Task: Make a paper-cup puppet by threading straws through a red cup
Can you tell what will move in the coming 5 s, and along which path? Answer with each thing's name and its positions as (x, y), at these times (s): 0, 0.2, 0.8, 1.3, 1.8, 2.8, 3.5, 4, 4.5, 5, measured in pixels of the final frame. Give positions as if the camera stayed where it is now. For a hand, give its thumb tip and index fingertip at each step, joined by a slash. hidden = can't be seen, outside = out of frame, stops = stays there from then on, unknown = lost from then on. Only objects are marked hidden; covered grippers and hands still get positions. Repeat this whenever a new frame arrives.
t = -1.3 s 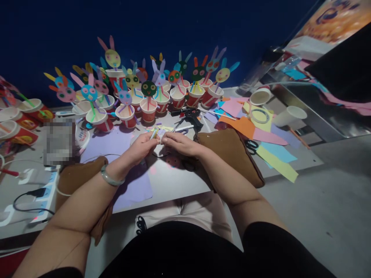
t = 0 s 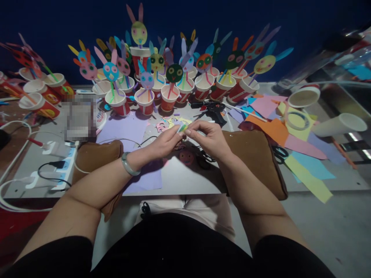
right hand: (182, 131)/(189, 137) (181, 132)/(188, 138) (193, 130)/(193, 134) (188, 133)/(190, 137) (189, 134)/(191, 138) (179, 133)/(189, 139) (187, 124)/(187, 140) (179, 132)/(182, 137) (182, 129)/(185, 132) (186, 128)/(187, 128)

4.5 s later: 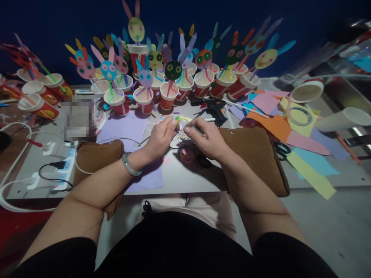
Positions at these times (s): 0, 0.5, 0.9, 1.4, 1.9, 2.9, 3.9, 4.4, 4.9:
bundle of colored straws: (177, 123) (176, 125) (178, 125) (180, 127) (183, 133) (181, 153) (182, 135) (179, 146) (179, 146)
left hand: (178, 117)/(176, 130) (180, 115)/(180, 129) (181, 119)/(180, 129) (184, 120)/(180, 132) (189, 123)/(185, 138) (196, 138)/(183, 156) (194, 133)/(187, 140) (195, 134)/(189, 142) (192, 131)/(189, 140)
right hand: (182, 127)/(185, 131) (186, 126)/(187, 126) (186, 127)/(190, 129) (183, 130)/(189, 132) (187, 130)/(187, 126) (193, 144)/(191, 141) (183, 130)/(189, 131) (184, 132)/(187, 129) (186, 128)/(189, 128)

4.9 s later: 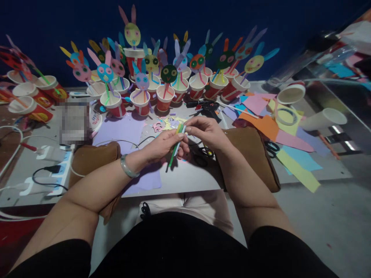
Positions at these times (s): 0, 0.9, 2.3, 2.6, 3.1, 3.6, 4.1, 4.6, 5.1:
bundle of colored straws: (176, 147) (176, 147) (181, 156) (184, 164) (184, 165) (181, 140) (179, 145) (178, 147) (175, 148)
small roll of clear tape: (187, 137) (188, 138) (182, 132) (181, 139) (183, 142) (192, 135) (193, 133) (192, 131) (190, 131)
left hand: (188, 132)/(185, 140) (191, 136)/(189, 144) (194, 145)/(197, 155) (194, 154)/(201, 167) (193, 155)/(197, 170) (194, 144)/(187, 141) (187, 134)/(182, 139) (184, 134)/(178, 133) (183, 131)/(176, 132)
right hand: (183, 129)/(185, 129) (183, 130)/(184, 129) (188, 137)/(182, 132) (191, 145)/(183, 140) (193, 145)/(188, 145) (183, 132)/(185, 130) (181, 135)/(183, 128) (181, 133)/(183, 129) (177, 136)/(180, 129)

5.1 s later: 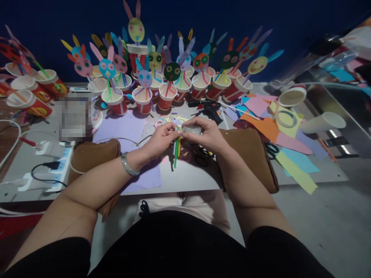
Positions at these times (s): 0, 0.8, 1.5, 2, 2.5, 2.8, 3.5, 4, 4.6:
bundle of colored straws: (177, 147) (175, 147) (172, 146) (169, 144) (169, 146) (170, 147) (172, 147) (171, 147) (169, 138)
black-handled scissors: (199, 155) (199, 155) (198, 155) (226, 157) (186, 169) (181, 162) (177, 155) (184, 151) (188, 130)
small roll of clear tape: (192, 130) (188, 128) (183, 133) (184, 132) (186, 131) (187, 132) (186, 130) hidden hidden
left hand: (185, 130)/(178, 131) (180, 127)/(180, 125) (178, 127)/(179, 128) (176, 125)/(177, 128) (177, 124)/(177, 128) (177, 125)/(180, 126) (177, 126)/(176, 126) (177, 125)/(173, 127) (167, 115)/(165, 116)
right hand: (179, 135)/(182, 128) (178, 131)/(181, 123) (203, 157)/(206, 153) (218, 162)/(226, 163) (186, 174)/(185, 177) (180, 163)/(179, 171) (180, 150)/(174, 163) (184, 148)/(181, 160) (188, 137)/(194, 132)

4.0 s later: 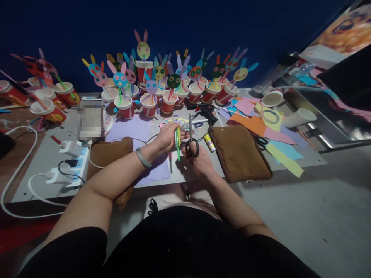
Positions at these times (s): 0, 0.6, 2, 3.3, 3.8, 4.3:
bundle of colored straws: (177, 142) (175, 134) (183, 128) (187, 130) (186, 131) (186, 136)
black-handled scissors: (191, 141) (190, 129) (188, 121) stops
left hand: (181, 123)/(178, 125) (173, 114)/(171, 116) (188, 122)/(178, 129) (189, 127)/(182, 132) (190, 129)/(186, 134) (190, 133)/(187, 137)
right hand: (191, 138)/(187, 152) (190, 135)/(195, 131) (187, 128)/(187, 128) (188, 125)/(186, 126) stops

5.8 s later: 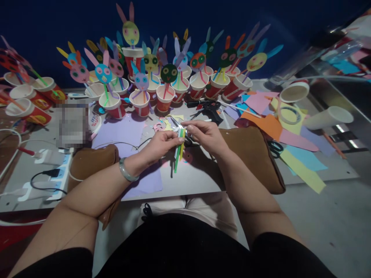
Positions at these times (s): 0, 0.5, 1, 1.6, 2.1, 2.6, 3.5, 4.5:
left hand: (191, 139)/(178, 145) (190, 139)/(177, 144) (191, 138)/(178, 143) (191, 140)/(178, 145) (190, 138)/(180, 144) (192, 142)/(184, 149) (185, 133)/(180, 134) (186, 131)/(178, 133)
right hand: (186, 126)/(180, 126) (182, 132)/(175, 129) (181, 136)/(174, 129) (182, 131)/(179, 133) (182, 130)/(182, 135) (182, 128)/(187, 133) (171, 144)/(182, 147) (171, 144)/(182, 148)

